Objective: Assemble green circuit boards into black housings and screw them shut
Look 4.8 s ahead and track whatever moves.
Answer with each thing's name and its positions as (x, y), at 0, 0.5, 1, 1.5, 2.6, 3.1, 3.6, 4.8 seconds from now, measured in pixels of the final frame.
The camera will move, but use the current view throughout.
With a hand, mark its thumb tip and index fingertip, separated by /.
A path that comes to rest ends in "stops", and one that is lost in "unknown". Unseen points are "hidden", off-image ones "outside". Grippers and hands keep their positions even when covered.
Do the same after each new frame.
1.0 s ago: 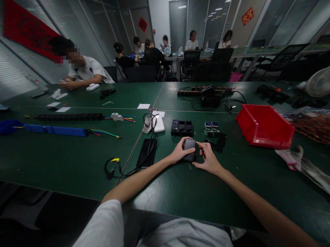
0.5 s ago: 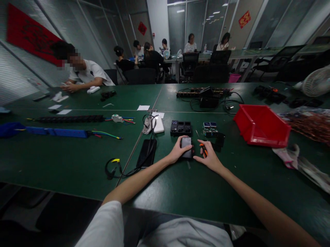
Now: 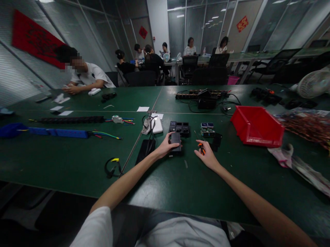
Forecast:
closed black device housing: (176, 142) (164, 129) (166, 131) (181, 144) (180, 143) (180, 142) (180, 142) (162, 129)
orange and black screwdriver: (202, 148) (202, 148) (202, 148) (203, 147) (202, 149) (204, 147) (204, 146) (207, 143)
left hand: (179, 144)/(175, 133) (167, 129)/(164, 122) (171, 130)/(168, 124) (187, 146)/(181, 133) (186, 147)/(180, 133) (187, 147)/(180, 133) (187, 147)/(180, 133) (163, 126)/(162, 120)
right hand: (196, 151)/(196, 141) (197, 151)/(197, 142) (199, 148)/(198, 140) (203, 147)/(199, 145) (200, 149)/(198, 149) (206, 144)/(206, 145) (207, 143)/(206, 142) (208, 145)/(209, 141)

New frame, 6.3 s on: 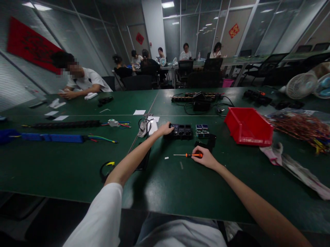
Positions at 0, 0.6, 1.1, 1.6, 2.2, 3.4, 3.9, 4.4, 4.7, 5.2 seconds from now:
orange and black screwdriver: (192, 155) (190, 158) (190, 157) (190, 156) (190, 157) (204, 142) (196, 147) (197, 151) hidden hidden
open black housing shell: (189, 131) hidden hidden hidden hidden (188, 152) (184, 154) (181, 152) stops
green circuit board with display: (199, 130) (199, 130) hidden hidden (195, 132) (194, 152) (189, 153) stops
left hand: (174, 128)/(171, 123) (196, 139)/(198, 125) (204, 138)/(210, 128) (199, 140)/(206, 126) (196, 141)/(198, 125) (193, 163)/(197, 141) (189, 166)/(190, 141) (187, 163)/(182, 141) (186, 163)/(183, 142) (184, 163)/(185, 146)
right hand: (193, 157)/(194, 155) (193, 160)/(192, 157) (193, 159)/(192, 157) (193, 159)/(192, 157) (193, 159)/(193, 157) (205, 146)/(207, 149) (199, 151)/(201, 151) (193, 152)/(192, 146) (187, 159)/(187, 146) (184, 159)/(185, 144)

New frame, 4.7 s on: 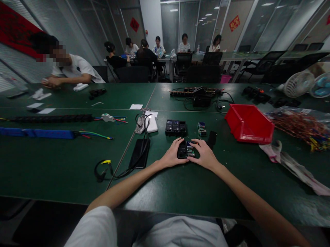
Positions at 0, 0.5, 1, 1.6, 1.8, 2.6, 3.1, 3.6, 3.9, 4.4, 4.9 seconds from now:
left hand: (188, 162)/(185, 140) (186, 162)/(187, 144) (186, 161)/(187, 145) (187, 162)/(187, 145) (186, 163)/(186, 142) (177, 145)/(178, 137) (180, 146)/(185, 143) stops

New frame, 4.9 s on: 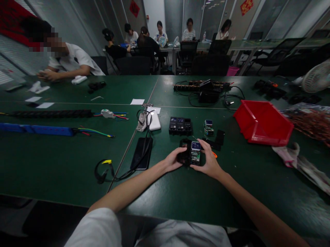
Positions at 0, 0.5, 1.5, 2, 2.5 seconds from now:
right hand: (192, 165)/(199, 141) (193, 165)/(202, 139) (193, 163)/(203, 139) (194, 164)/(197, 149) (194, 163)/(193, 148)

